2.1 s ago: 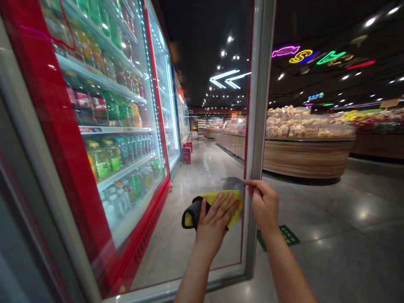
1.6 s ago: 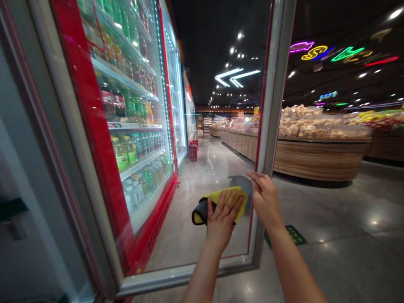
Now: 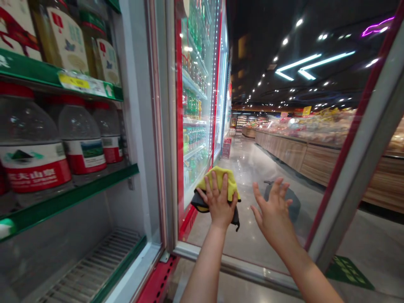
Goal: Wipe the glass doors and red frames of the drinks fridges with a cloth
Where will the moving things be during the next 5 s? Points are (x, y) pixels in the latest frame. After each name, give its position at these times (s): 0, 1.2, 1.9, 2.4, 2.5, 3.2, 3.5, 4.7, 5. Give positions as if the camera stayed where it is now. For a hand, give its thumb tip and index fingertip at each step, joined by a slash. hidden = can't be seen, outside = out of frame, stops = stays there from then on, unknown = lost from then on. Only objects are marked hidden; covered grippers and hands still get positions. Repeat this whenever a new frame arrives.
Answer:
yellow and grey cloth: (217, 192) (169, 180) (173, 191) (195, 198) (205, 203) (214, 217) (225, 198) (250, 215) (257, 209)
red-framed glass fridge door: (252, 139) (246, 145) (247, 149) (245, 147) (243, 148) (246, 142) (243, 139) (232, 144) (232, 143)
left hand: (229, 191)/(221, 175) (177, 175)/(172, 158) (188, 189)/(180, 175) (208, 198)/(202, 184) (220, 206)/(218, 192) (228, 225)/(231, 213) (239, 204)/(237, 187) (258, 223)/(276, 216) (269, 221)/(279, 204)
right hand: (254, 203)/(252, 181) (242, 201)/(240, 182) (240, 201)/(241, 180) (243, 202)/(243, 182) (245, 202)/(243, 181) (270, 208)/(258, 193) (273, 208)/(258, 193) (307, 221)/(283, 203) (310, 223)/(283, 203)

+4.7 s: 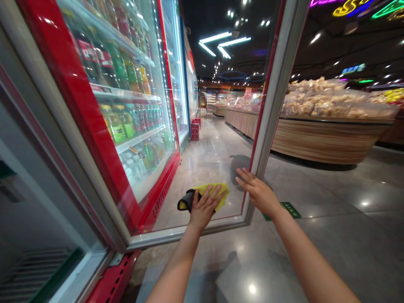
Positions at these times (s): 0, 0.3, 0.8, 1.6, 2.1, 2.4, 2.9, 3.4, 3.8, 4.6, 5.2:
yellow and grey cloth: (203, 198) (211, 189) (213, 182) (233, 185) (232, 192) (252, 173) (242, 214) (236, 214) (216, 205) (193, 205) (147, 208)
red-framed glass fridge door: (174, 122) (172, 121) (174, 120) (181, 122) (183, 118) (186, 121) (184, 127) (195, 131) (187, 127) (193, 126) (198, 130)
left hand: (212, 203)/(226, 192) (224, 197)/(230, 179) (226, 190)/(233, 173) (243, 193)/(256, 179) (240, 198)/(256, 186) (264, 180)/(281, 167) (249, 221)/(265, 218) (240, 219)/(256, 215) (226, 209)/(237, 201) (201, 213)/(210, 202) (166, 209)/(159, 194)
right hand: (254, 190)/(232, 178) (255, 191)/(232, 178) (266, 187)/(250, 182) (276, 188)/(261, 184) (286, 184)/(270, 181) (299, 180)/(282, 173) (302, 178)/(286, 174) (284, 177)/(266, 175) (247, 194)/(236, 192) (226, 194)/(215, 188) (200, 212)/(188, 207)

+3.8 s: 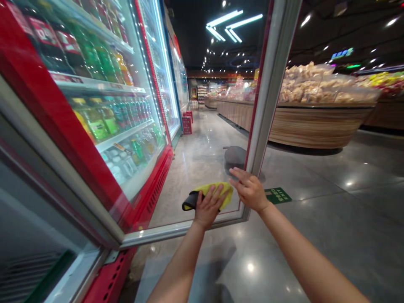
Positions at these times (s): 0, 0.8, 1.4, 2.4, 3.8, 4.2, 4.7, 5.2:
yellow and grey cloth: (208, 197) (184, 198) (137, 206) (114, 222) (120, 246) (164, 229) (169, 219) (170, 203)
red-framed glass fridge door: (170, 118) (177, 117) (183, 121) (180, 123) (176, 133) (176, 131) (174, 128) (171, 125)
left hand: (219, 200)/(228, 191) (193, 205)/(201, 195) (157, 205)/(148, 191) (126, 218)/(137, 205) (133, 250)/(144, 233) (166, 238)/(181, 228) (174, 228)/(187, 217) (183, 208)/(193, 198)
right hand: (237, 184)/(226, 182) (217, 185)/(205, 180) (191, 204)/(179, 202) (194, 198)/(181, 195) (197, 198)/(181, 194) (199, 197)/(184, 194) (213, 200)/(197, 194) (236, 206)/(221, 202)

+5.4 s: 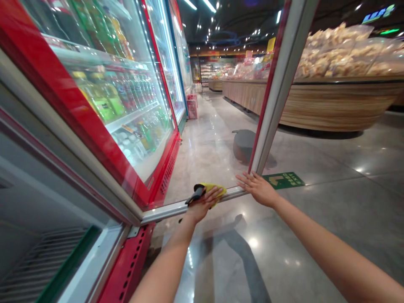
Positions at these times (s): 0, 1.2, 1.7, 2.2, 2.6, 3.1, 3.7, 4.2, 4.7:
yellow and grey cloth: (206, 194) (215, 185) (237, 176) (236, 178) (224, 188) (164, 202) (155, 206) (156, 206) (186, 190)
red-framed glass fridge door: (177, 101) (173, 98) (175, 99) (174, 98) (172, 99) (187, 97) (195, 104) (195, 100) (189, 96)
left hand: (208, 198)/(222, 193) (221, 191)/(234, 181) (241, 185)/(254, 176) (240, 188)/(253, 178) (226, 195)/(241, 189) (173, 208)/(184, 197) (170, 211)/(177, 198) (171, 208)/(173, 194) (194, 197)/(205, 185)
right hand: (252, 187)/(237, 184) (256, 187)/(245, 183) (263, 192)/(256, 191) (268, 190)/(265, 191) (258, 190)/(253, 190) (233, 190)/(216, 186) stops

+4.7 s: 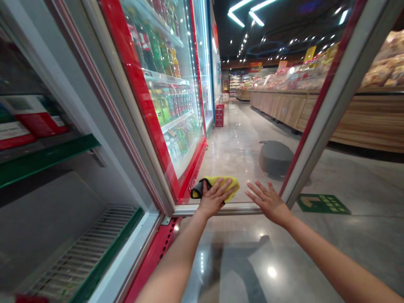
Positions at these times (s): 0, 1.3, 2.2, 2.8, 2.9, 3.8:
yellow and grey cloth: (215, 189) (245, 190) (259, 204) (181, 213) (181, 213) hidden
red-framed glass fridge door: (227, 105) (217, 110) (214, 111) (227, 115) (228, 115) hidden
left hand: (222, 197)/(234, 188) (248, 197)/(267, 191) (262, 216)/(277, 207) (181, 220)/(197, 215) (180, 220)/(196, 215) unknown
right hand: (262, 199)/(246, 192) (299, 207)/(285, 203) (290, 209)/(284, 208) (293, 209)/(277, 205) (293, 209)/(277, 205) (324, 197)/(308, 190)

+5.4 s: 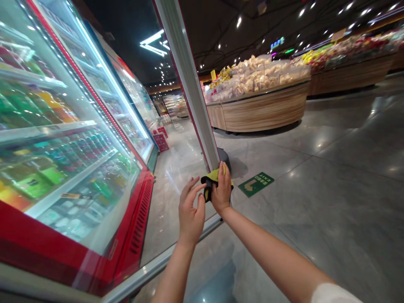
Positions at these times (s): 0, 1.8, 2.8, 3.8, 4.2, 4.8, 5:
yellow and grey cloth: (215, 182) (243, 230) (249, 193) (229, 135) hidden hidden hidden
red-framed glass fridge door: (117, 156) (158, 129) outside hidden hidden hidden hidden
left hand: (200, 194)/(206, 187) (236, 139)/(233, 106) (231, 152)/(225, 117) (227, 97)/(206, 19) unknown
right hand: (215, 182)/(222, 163) (246, 227)/(240, 209) (246, 193)/(238, 171) (232, 137)/(212, 109) unknown

